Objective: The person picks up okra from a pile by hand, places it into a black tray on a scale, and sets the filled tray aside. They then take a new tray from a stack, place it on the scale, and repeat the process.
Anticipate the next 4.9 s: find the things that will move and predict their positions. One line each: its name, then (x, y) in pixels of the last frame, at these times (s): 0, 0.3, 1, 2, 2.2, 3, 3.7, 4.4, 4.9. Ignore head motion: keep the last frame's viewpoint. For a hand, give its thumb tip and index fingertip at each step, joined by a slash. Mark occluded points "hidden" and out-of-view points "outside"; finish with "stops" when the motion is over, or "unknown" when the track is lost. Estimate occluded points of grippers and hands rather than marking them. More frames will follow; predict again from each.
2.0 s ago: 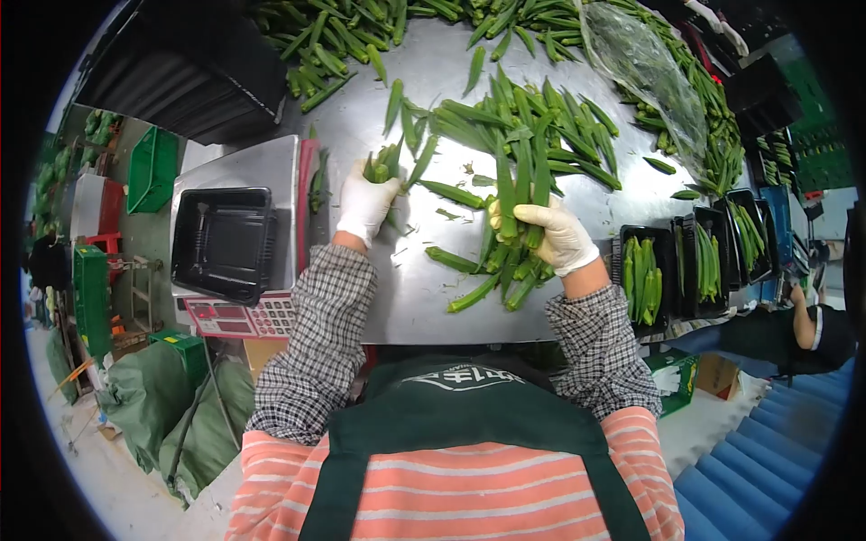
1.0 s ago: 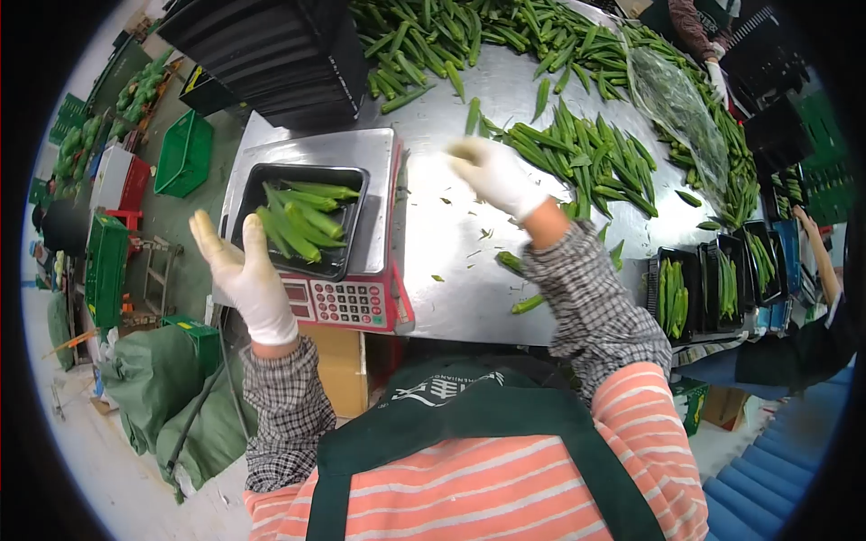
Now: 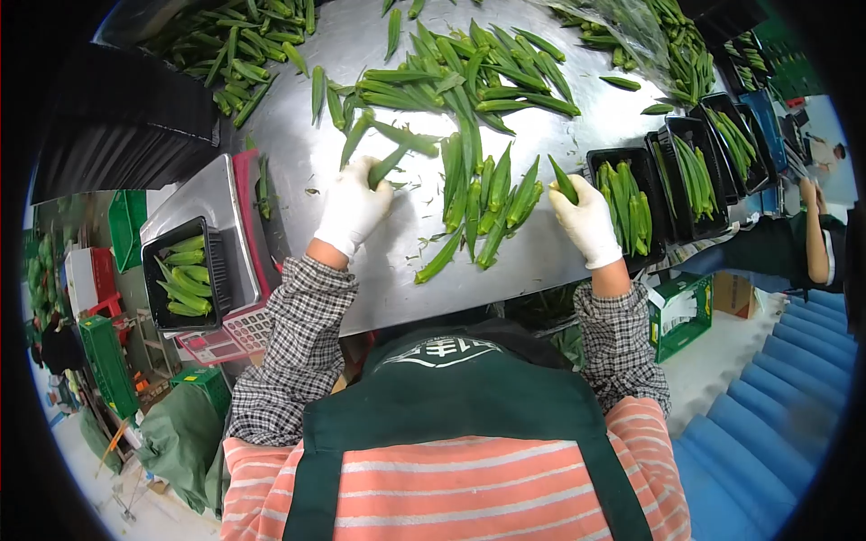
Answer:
black plastic tray: (184, 276) (184, 276) (184, 276) (184, 276) (184, 276) (184, 276) (184, 276) (514, 179) (636, 212)
bunch of okra: (563, 180) (540, 184) (576, 197) (518, 173) (395, 151) (169, 191) (204, 232) hidden hidden
okra pod: (386, 165) (403, 161) hidden hidden hidden hidden hidden hidden hidden
bunch of okra: hidden hidden (449, 120) (352, 182) (263, 240) (165, 282) (165, 282) hidden hidden
left hand: (384, 182)/(378, 175) (392, 168)/(393, 158) (466, 140)/(451, 128) (346, 193)/(358, 177) (242, 259)/(247, 227) (118, 379)/(116, 363) (113, 322)/(110, 313) unknown
right hand: (553, 192)/(555, 191) (527, 191)/(544, 197) (572, 194)/(568, 192) (504, 174)/(508, 157) (389, 179)/(382, 148) (163, 207)/(170, 198) (196, 257)/(216, 239) (577, 248)/(570, 243) (673, 269)/(668, 274)

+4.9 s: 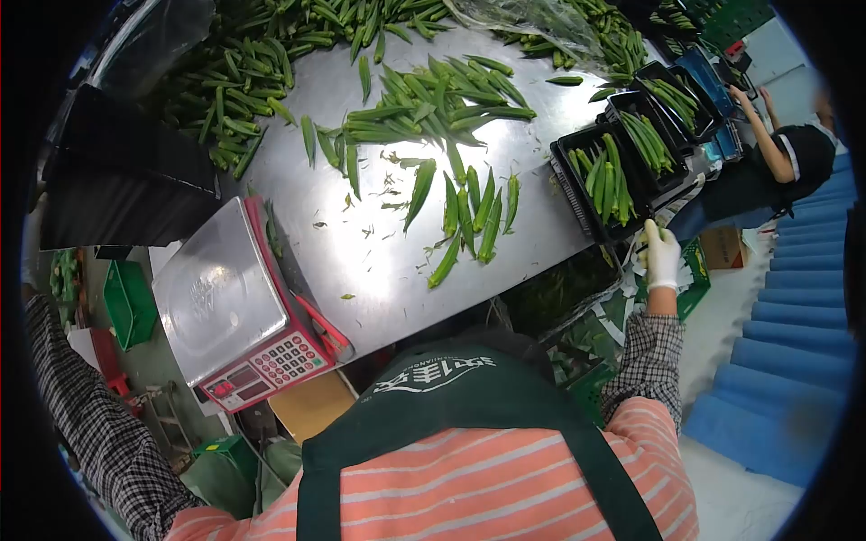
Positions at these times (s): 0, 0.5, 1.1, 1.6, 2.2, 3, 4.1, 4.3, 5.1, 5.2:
black plastic tray: hidden (135, 304) (191, 305) stops
bunch of okra: (421, 192) (421, 192) (414, 189) (402, 206) (403, 237) (414, 212) (195, 324) stops
bunch of okra: (511, 202) (516, 190) (545, 207) (508, 247) (549, 188) (508, 184) (186, 303) stops
bunch of okra: hidden hidden hidden hidden hidden hidden hidden hidden (433, 176) (417, 157)
right hand: (649, 219)/(646, 227) (510, 192)/(522, 182) (540, 210)/(543, 196) (520, 243)/(519, 229) (547, 185)/(543, 174) (500, 168)/(489, 165) (156, 285)/(161, 273) (356, 167)/(357, 165) (524, 159)/(529, 155) (525, 158)/(529, 151)

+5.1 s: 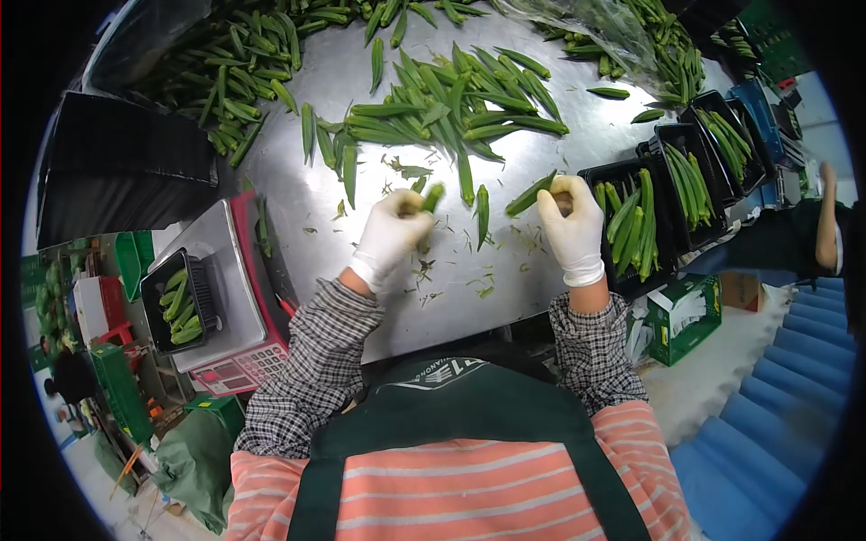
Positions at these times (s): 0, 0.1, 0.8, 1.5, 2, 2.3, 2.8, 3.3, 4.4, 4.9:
bunch of okra: (430, 200) (414, 177) (420, 204) (322, 182) (338, 183) (186, 284) (178, 323) (184, 329) stops
bunch of okra: (530, 195) (532, 193) (530, 207) (472, 199) (449, 186) (264, 200) (171, 299) (175, 302) (175, 302) hidden
okra pod: hidden hidden hidden hidden hidden hidden hidden (301, 159) (157, 250) (167, 310)
left hand: (428, 219)/(426, 209) (419, 196)/(419, 183) (422, 208)/(442, 207) (325, 198)/(314, 188) (328, 206)/(326, 196) (161, 313)/(161, 301) (161, 360)/(156, 349) (131, 409)/(128, 386) (164, 418)/(162, 404) (169, 421)/(167, 408)
right hand: (540, 197)/(547, 192) (542, 195)/(548, 188) (535, 194)/(521, 186) (465, 210)/(470, 187) (430, 187)/(424, 177) (236, 232)/(233, 226) (152, 308)/(145, 297) (299, 150)/(300, 145) (164, 267)/(154, 248) (129, 308)/(131, 283)

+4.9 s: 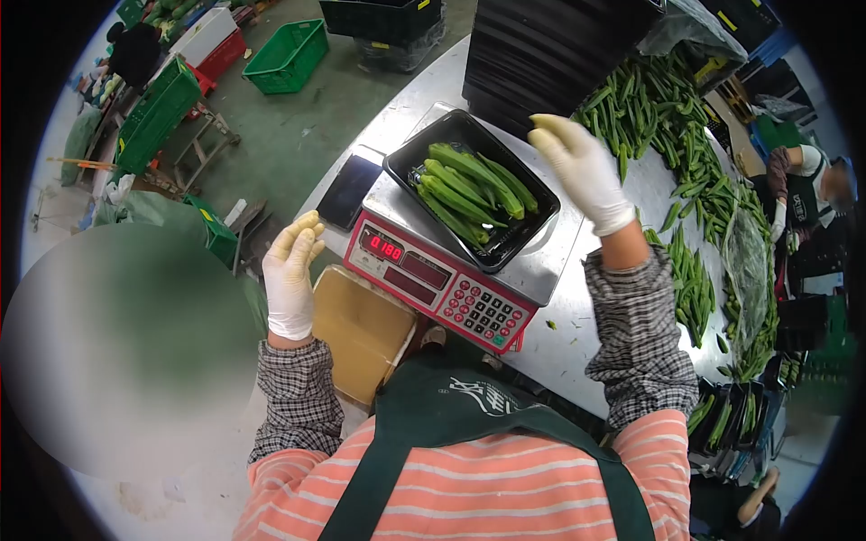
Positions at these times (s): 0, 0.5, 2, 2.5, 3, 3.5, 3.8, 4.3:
black plastic tray: (471, 189) (471, 189) (697, 419) (692, 420) (700, 421) stops
left hand: (306, 230)/(313, 215) (302, 205)/(309, 191) (630, 227)/(629, 213) (673, 342)/(677, 333) (670, 380)/(674, 374) (690, 36)/outside outside (656, 172)/(650, 139)
right hand: (533, 141)/(535, 127) (586, 199)/(583, 194) (688, 458)/(683, 457) (685, 459)/(678, 459) (689, 459)/(682, 459) (703, 464)/(693, 463) (688, 423)/(684, 423) (713, 297)/(718, 302)

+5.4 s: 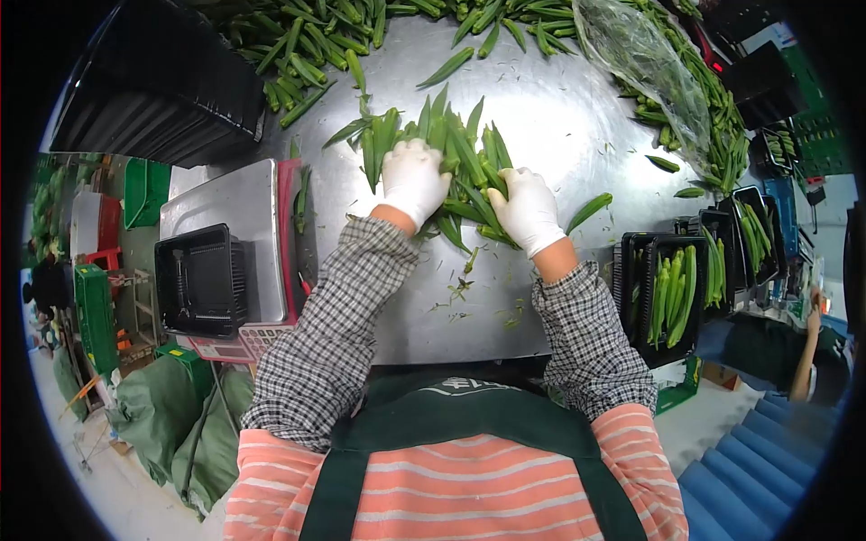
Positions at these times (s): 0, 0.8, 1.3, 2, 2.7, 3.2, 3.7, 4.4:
bunch of okra: hidden (386, 187) (350, 242) (381, 172) (420, 182) (490, 224) (354, 239) (187, 290)
bunch of okra: hidden (541, 189) (505, 193) (540, 198) (515, 202) (575, 229) (399, 205) (197, 268)
left hand: (439, 173)/(428, 162) (387, 197)/(382, 185) (364, 240)/(355, 233) (383, 184)/(369, 166) (419, 203)/(416, 174) (474, 217)/(483, 204) (344, 237)/(357, 203) (172, 325)/(140, 296)
right hand: (495, 192)/(505, 181) (526, 200)/(529, 186) (496, 205)/(505, 196) (530, 211)/(535, 196) (531, 222)/(536, 201) (581, 235)/(574, 214) (366, 244)/(366, 194) (393, 247)/(395, 228)

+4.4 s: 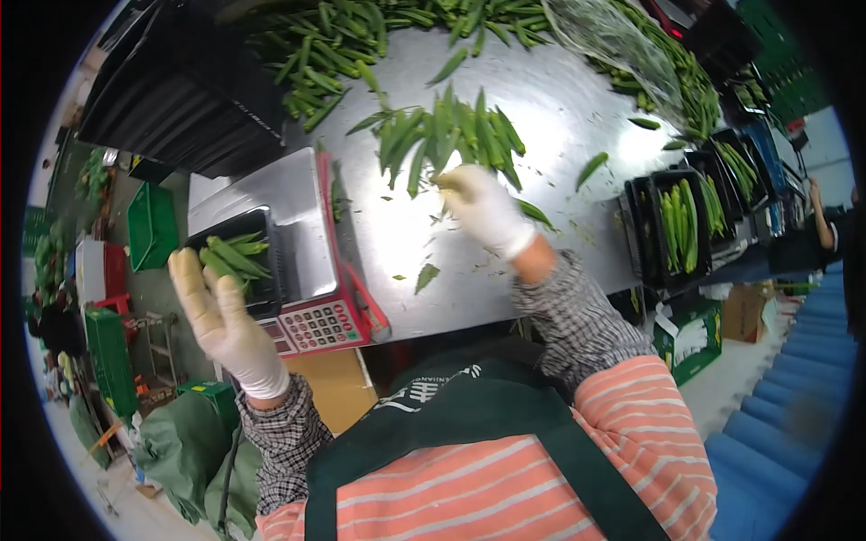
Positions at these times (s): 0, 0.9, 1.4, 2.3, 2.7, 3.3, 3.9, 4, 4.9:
okra pod: (534, 214) (564, 271) hidden hidden hidden hidden hidden hidden hidden
bunch of okra: hidden hidden (464, 147) (388, 130) (432, 128) (411, 163) (237, 285) (220, 294) (223, 298)
bunch of okra: hidden hidden hidden (503, 125) (500, 125) (481, 106) (276, 200) (226, 226) (213, 262)
left hand: (229, 277)/(192, 252) (518, 241)/(513, 223) (483, 141)/(466, 137) (420, 114)/(420, 120) (453, 121)/(446, 126) (437, 172)/(430, 168) (224, 292)/(223, 275) (203, 304)/(203, 288) (158, 338)/(154, 324)
right hand: (440, 198)/(439, 183) (595, 281)/(594, 271) (599, 231)/(609, 210) (513, 136)/(515, 116) (507, 140)/(513, 122) (472, 126)/(471, 108) (267, 236)/(263, 212) (224, 256)/(219, 230) (312, 218)/(318, 211)

